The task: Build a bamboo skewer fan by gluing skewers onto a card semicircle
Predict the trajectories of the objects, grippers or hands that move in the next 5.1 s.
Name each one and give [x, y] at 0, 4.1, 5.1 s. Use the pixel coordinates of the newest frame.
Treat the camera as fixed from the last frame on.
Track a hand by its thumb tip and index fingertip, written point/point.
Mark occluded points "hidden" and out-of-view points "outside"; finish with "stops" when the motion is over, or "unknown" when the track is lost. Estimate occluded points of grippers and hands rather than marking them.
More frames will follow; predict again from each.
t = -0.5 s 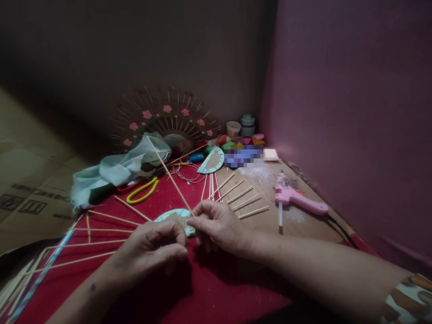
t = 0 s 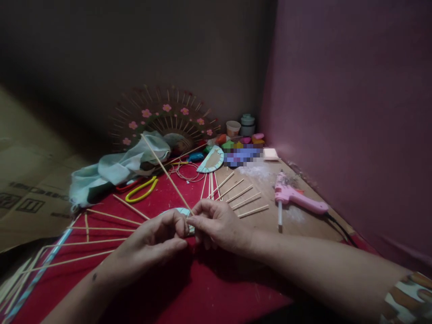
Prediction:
pink hot glue gun: [294, 197] [78, 269] hidden
bamboo skewer: [168, 175] [77, 205] [78, 207]
left hand: [189, 241]/[182, 241] [114, 190]/[123, 187] [117, 193]/[125, 188]
right hand: [186, 220]/[192, 221] [163, 236]/[172, 240] unknown

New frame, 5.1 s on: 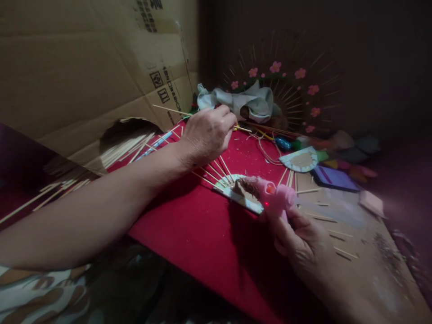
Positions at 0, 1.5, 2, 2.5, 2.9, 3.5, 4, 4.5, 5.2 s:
bamboo skewer: [199, 118] [209, 116] [227, 134] [227, 138] [228, 151] [227, 145] [227, 147] [226, 147] [228, 149]
left hand: [231, 128]/[233, 128] [232, 144]/[226, 152] [235, 159]/[227, 167] [235, 162]/[228, 169] [235, 167]/[228, 170] [235, 170]/[228, 171] [234, 170]/[228, 172] [233, 168]/[227, 172] [216, 121]/[212, 121]

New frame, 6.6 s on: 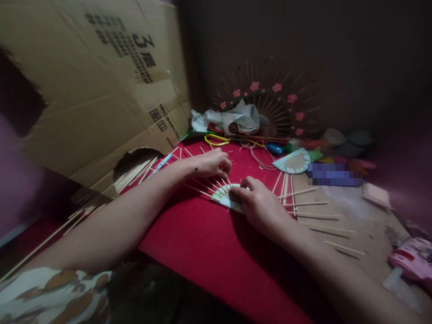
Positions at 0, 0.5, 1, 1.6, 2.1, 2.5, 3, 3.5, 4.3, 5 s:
left hand: [227, 178]/[225, 179] [226, 177]/[225, 179] [225, 176]/[224, 179] [236, 184]/[234, 186] [236, 185]/[233, 188] [236, 187]/[233, 190] [238, 175]/[236, 179] [231, 183]/[231, 184] [233, 191]/[230, 188] [216, 136]/[216, 138]
right hand: [241, 196]/[231, 195] [240, 195]/[230, 196] [240, 195]/[230, 195] [241, 195]/[229, 193] [241, 197]/[228, 193] [242, 200]/[229, 195] [244, 199]/[230, 193] [252, 196]/[242, 190] [241, 200]/[230, 194] [266, 234]/[265, 244]

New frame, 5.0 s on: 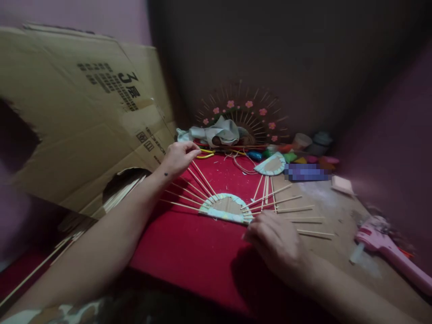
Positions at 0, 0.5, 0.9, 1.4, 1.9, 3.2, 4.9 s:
pink hot glue gun: [381, 244] [381, 244] [381, 244] [381, 244] [381, 244] [381, 244] [399, 239]
left hand: [199, 151]/[200, 153] [216, 186]/[213, 187] [217, 190]/[213, 194] [216, 189]/[212, 195] [215, 191]/[214, 194] [237, 165]/[233, 163] [228, 168]/[225, 165]
right hand: [248, 232]/[248, 241] [253, 237]/[251, 245] [217, 224]/[218, 205] [209, 227]/[214, 209] [211, 224]/[211, 194] [234, 238]/[230, 234] [403, 255]/[391, 243]

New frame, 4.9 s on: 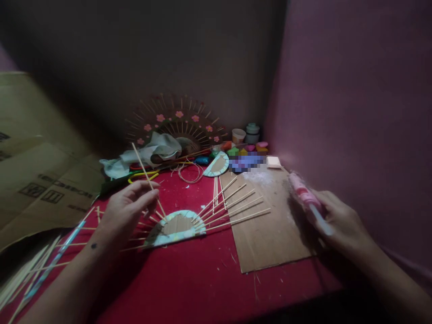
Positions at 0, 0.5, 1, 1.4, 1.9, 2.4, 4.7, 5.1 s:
pink hot glue gun: [305, 195] [202, 204] [175, 223] [169, 227] [166, 232] [162, 232] [282, 203] [280, 207]
bamboo skewer: [149, 180] [130, 182] [136, 183] [136, 180] [137, 182] [137, 181] [149, 196] [151, 197]
left hand: [161, 190]/[159, 188] [140, 184]/[138, 187] [145, 186]/[143, 192] [143, 186]/[144, 191] [144, 187]/[144, 192] [145, 186]/[145, 191] [160, 206]/[161, 205] [162, 206]/[165, 206]
right hand: [308, 207]/[302, 200] [203, 209]/[200, 225] [179, 228]/[172, 222] [177, 231]/[184, 237] [179, 234]/[176, 225] [179, 231]/[180, 232] [296, 207]/[294, 199] unknown

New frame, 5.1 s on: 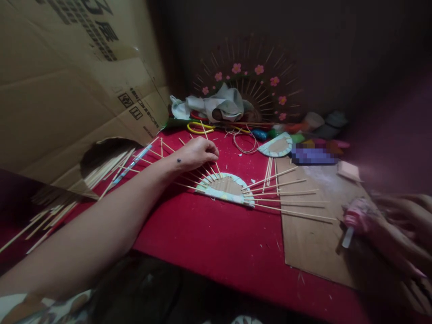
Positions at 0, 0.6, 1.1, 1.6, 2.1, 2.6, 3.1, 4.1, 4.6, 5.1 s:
left hand: [216, 160]/[218, 161] [217, 160]/[218, 162] [217, 161]/[218, 162] [216, 161]/[217, 162] [216, 162]/[217, 162] [198, 135]/[199, 133] [197, 131]/[192, 128] [212, 153]/[213, 155] [198, 135]/[201, 133] [198, 138]/[206, 134]

